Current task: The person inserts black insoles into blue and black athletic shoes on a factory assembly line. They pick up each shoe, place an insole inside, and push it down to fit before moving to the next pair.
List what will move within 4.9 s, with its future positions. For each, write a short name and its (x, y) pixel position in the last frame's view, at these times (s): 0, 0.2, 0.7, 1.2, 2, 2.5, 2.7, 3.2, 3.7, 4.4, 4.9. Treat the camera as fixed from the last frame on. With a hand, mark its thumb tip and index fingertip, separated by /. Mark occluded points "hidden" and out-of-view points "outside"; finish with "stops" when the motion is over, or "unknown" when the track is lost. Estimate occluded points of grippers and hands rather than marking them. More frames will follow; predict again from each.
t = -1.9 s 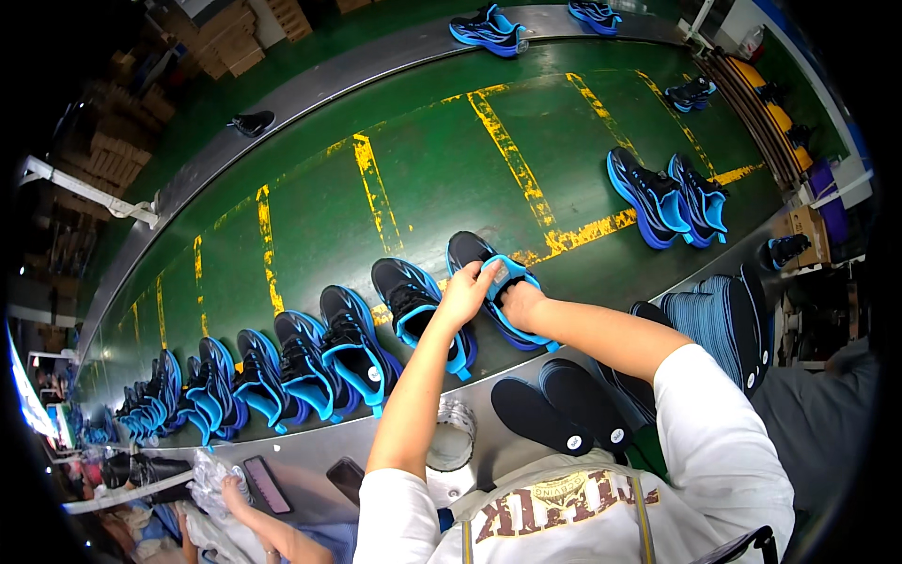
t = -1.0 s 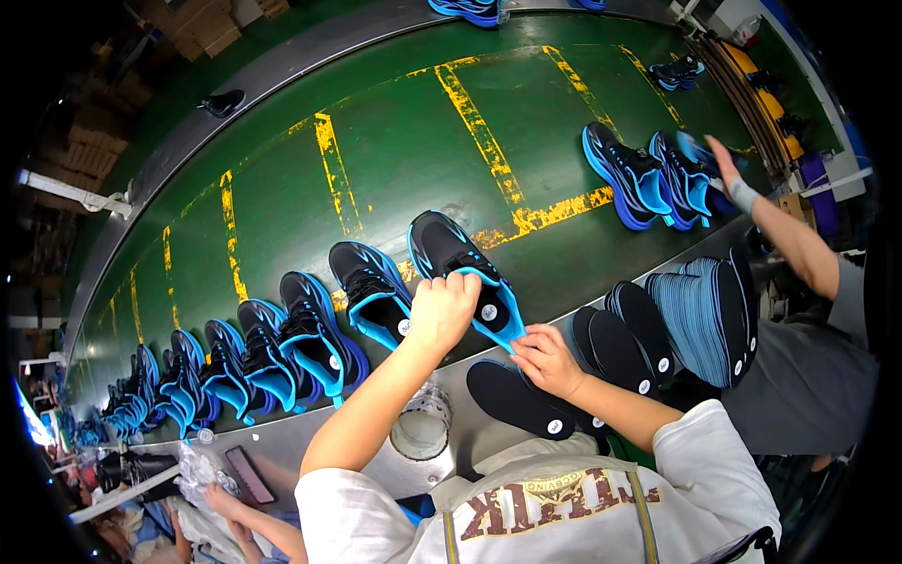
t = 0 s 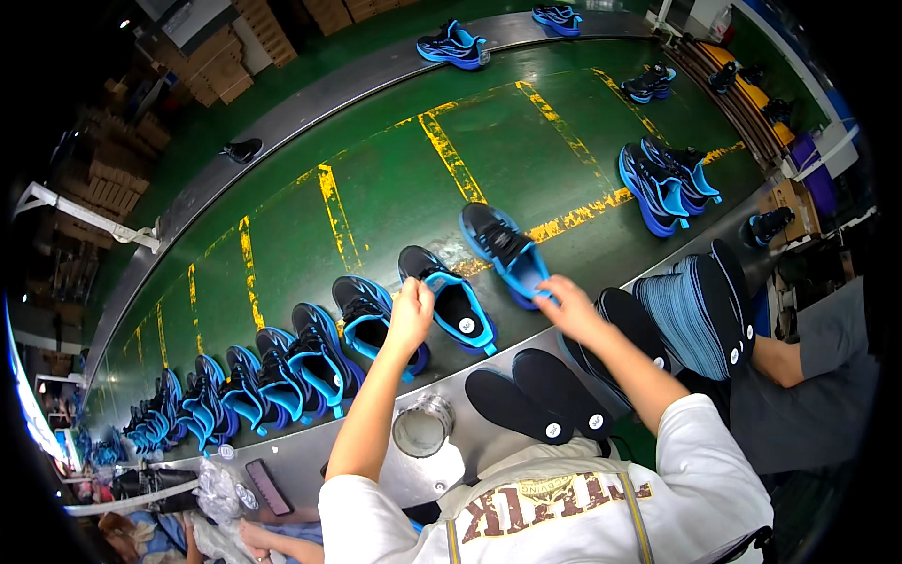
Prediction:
black and blue athletic shoe: (505, 254) (497, 263) (497, 265) (494, 266) (502, 267) (500, 271) (497, 272) (497, 273) (498, 272) (488, 263) (500, 258)
black insole with blue underside: (560, 392) (554, 385) (570, 381) (544, 300) (521, 282) (511, 283) (506, 282) (507, 279) (513, 290) (496, 279) (506, 268)
left hand: (427, 287)/(422, 294) (401, 285)/(408, 299) (500, 252)/(476, 253) (492, 243)/(471, 249) (495, 246)/(476, 269) (495, 248)/(478, 268) (491, 249)/(472, 271) (493, 251)/(472, 264) (501, 267)/(486, 257) (468, 261)/(466, 256) (473, 241)/(478, 249)
right hand: (540, 302)/(541, 286) (547, 369)/(549, 339) (591, 414)/(598, 386) (551, 295)/(556, 295) (535, 310)/(541, 297) (520, 293)/(520, 291) (514, 293)/(516, 289) (506, 297)/(510, 294) (533, 321)/(535, 308) (530, 305)/(532, 299) (693, 200)/(696, 187)

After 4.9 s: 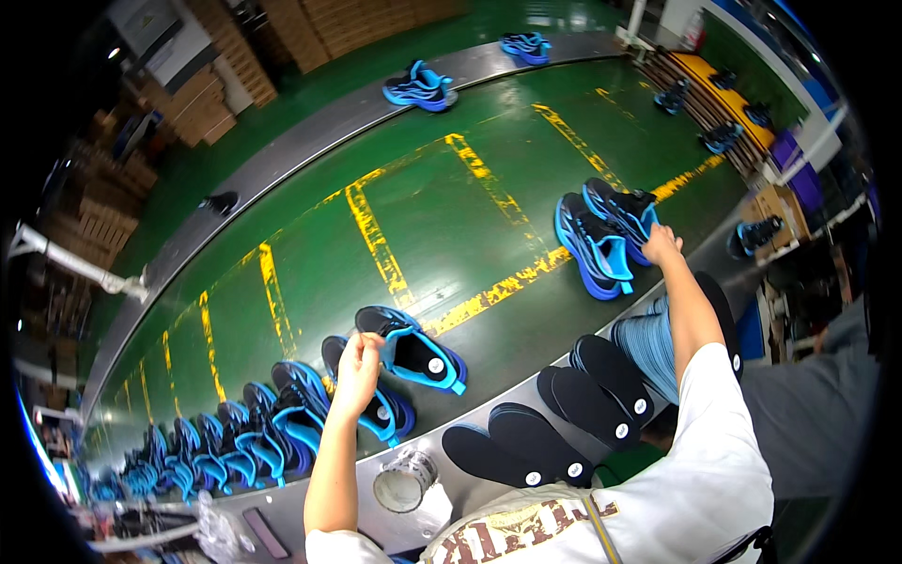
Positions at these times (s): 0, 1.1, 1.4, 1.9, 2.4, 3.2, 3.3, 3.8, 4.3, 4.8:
black and blue athletic shoe: (592, 244) (478, 301) (478, 301) (477, 313) (474, 319) (476, 318) (474, 316) (475, 318) (479, 319) (469, 316)
black and blue athletic shoe: (624, 219) (511, 271) stops
black insole with blue underside: (540, 441) (551, 420) (557, 420) (520, 416) (489, 322) (489, 318) (485, 315) (484, 318) (484, 319) (484, 329)
left hand: (373, 341)/(381, 346) (490, 312)/(461, 281) (488, 296)/(468, 268) (460, 275)/(451, 285) (463, 284)/(460, 296) (467, 289)/(462, 298) (468, 288)/(466, 299) (463, 292)/(463, 301) (464, 289)/(453, 290) (477, 314)/(462, 304)
right hand: (647, 245)/(652, 227) (521, 483)/(522, 452) (528, 482)/(535, 456) (541, 450)/(544, 410) (512, 339)/(513, 337) (497, 337)/(499, 335) (499, 334)/(500, 332) (491, 335)/(495, 332) (509, 343)/(507, 336) (520, 352)/(519, 346)

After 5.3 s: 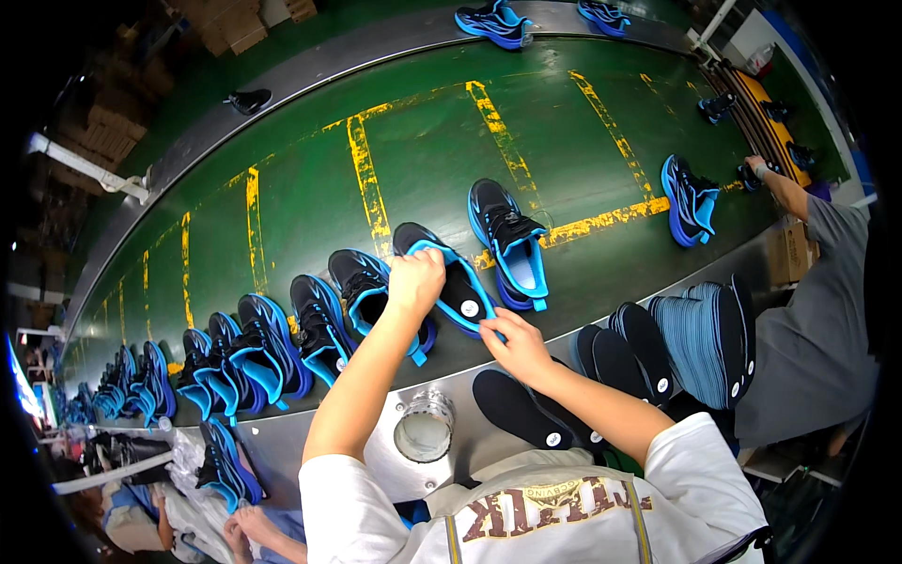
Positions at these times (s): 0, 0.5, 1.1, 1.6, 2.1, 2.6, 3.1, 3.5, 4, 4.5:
black and blue athletic shoe: (509, 243) (509, 243) (509, 243) (513, 251) (519, 260) (521, 261) (519, 262) (521, 259) (529, 265) (518, 264)
black insole with blue underside: (567, 402) (568, 390) (620, 359) (597, 297) (544, 271) (532, 263) (528, 263) (534, 270) (553, 287) (533, 275)
left hand: (430, 265)/(425, 262) (380, 246)/(387, 259) (520, 247)/(479, 250) (512, 216)/(487, 220) (515, 233)/(497, 245) (518, 227)/(500, 246) (517, 231)/(497, 247) (517, 235)/(494, 215) (533, 275)/(516, 268) (497, 245)/(479, 241)
right hand: (486, 333)/(487, 324) (564, 402)/(566, 380) (621, 406)/(627, 379) (588, 292)/(591, 297) (546, 294)/(553, 275) (533, 283)/(533, 281) (531, 291)/(534, 285) (539, 317)/(555, 313) (567, 344)/(572, 334) (681, 212)/(684, 199)

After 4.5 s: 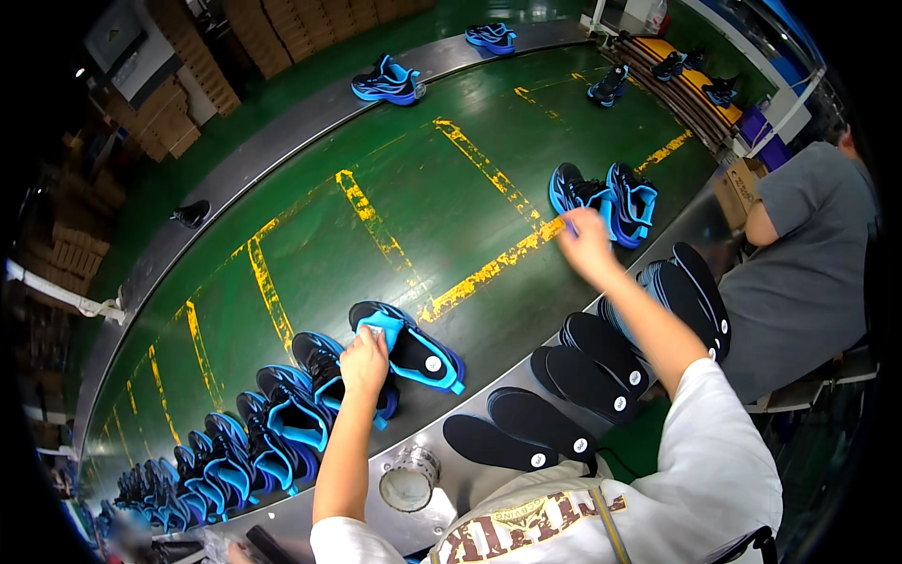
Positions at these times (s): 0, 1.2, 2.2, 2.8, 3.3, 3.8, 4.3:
black and blue athletic shoe: (581, 199) (581, 199) (466, 294) stops
black insole with blue underside: (541, 423) (541, 423) (557, 363) (474, 298) stops
left hand: (382, 335)/(365, 336) (373, 330)/(364, 324) (484, 302)/(449, 298) (453, 267)/(446, 294) (449, 267)/(450, 291) (450, 273)/(450, 296) (445, 269)/(430, 278)
right hand: (564, 232)/(565, 217) (526, 372)/(517, 355) (576, 394)/(577, 362) (476, 310)/(481, 306) (497, 319)/(496, 318) (479, 321)/(476, 317) (490, 328)/(481, 314)

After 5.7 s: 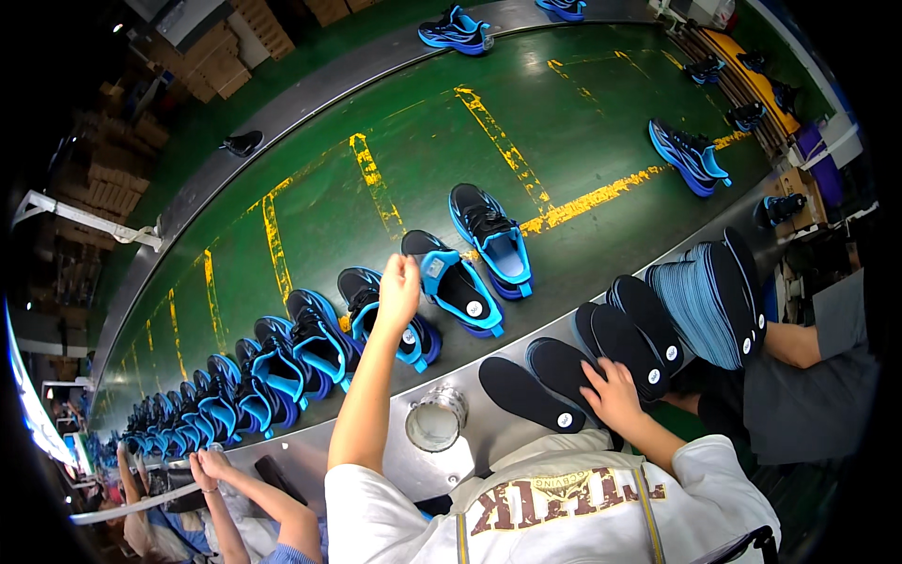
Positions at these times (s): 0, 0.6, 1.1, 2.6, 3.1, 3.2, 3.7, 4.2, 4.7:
black and blue athletic shoe: (490, 240) (497, 239) (508, 253) (509, 256) (508, 254) (508, 260) (518, 254) stops
black insole with blue underside: (567, 376) (613, 332) (542, 275) (518, 257) (527, 263) (533, 268) (526, 264) stops
clear plastic cup: (435, 420) (435, 420) (435, 420) (435, 420) (435, 420) (435, 420) (435, 420) (508, 391) (545, 470)
left hand: (412, 257)/(413, 269) (516, 247)/(494, 214) (507, 225)/(488, 235) (506, 242)/(494, 238) (499, 255)/(495, 251) (504, 270)/(499, 267) (475, 389)/(473, 397) (526, 378)/(514, 375) (573, 474)/(557, 477)
right hand: (585, 394)/(587, 364) (618, 377)/(617, 361) (553, 277)/(559, 280) (532, 288)/(535, 279) (556, 301)/(562, 292) (560, 322)/(564, 312) (550, 328)/(546, 299) (512, 402)/(498, 367) (571, 477)/(546, 467)

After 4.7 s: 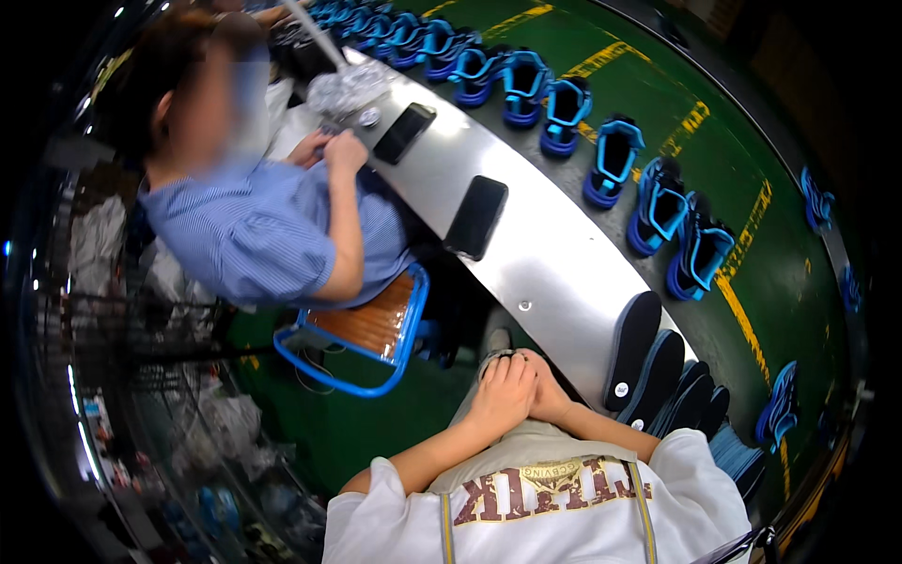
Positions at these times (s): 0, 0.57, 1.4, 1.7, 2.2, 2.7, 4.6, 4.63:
clear plastic cup: (499, 367) (426, 402) (447, 322) (468, 311) (506, 254) hidden (514, 183) (512, 183)
left hand: (534, 383)/(530, 365) (457, 412)/(458, 392) (474, 341)/(479, 315) (492, 334)/(500, 316) (485, 306)/(488, 290) (477, 311)/(480, 299) (475, 320)/(484, 304) (474, 321)/(483, 304)
right hand: (509, 394)/(515, 361) (449, 426)/(444, 399) (470, 348)/(469, 315) (510, 305)/(505, 285) (524, 272)/(528, 248) (499, 215)/(508, 190) (522, 180)/(521, 161) (521, 179)/(523, 160)

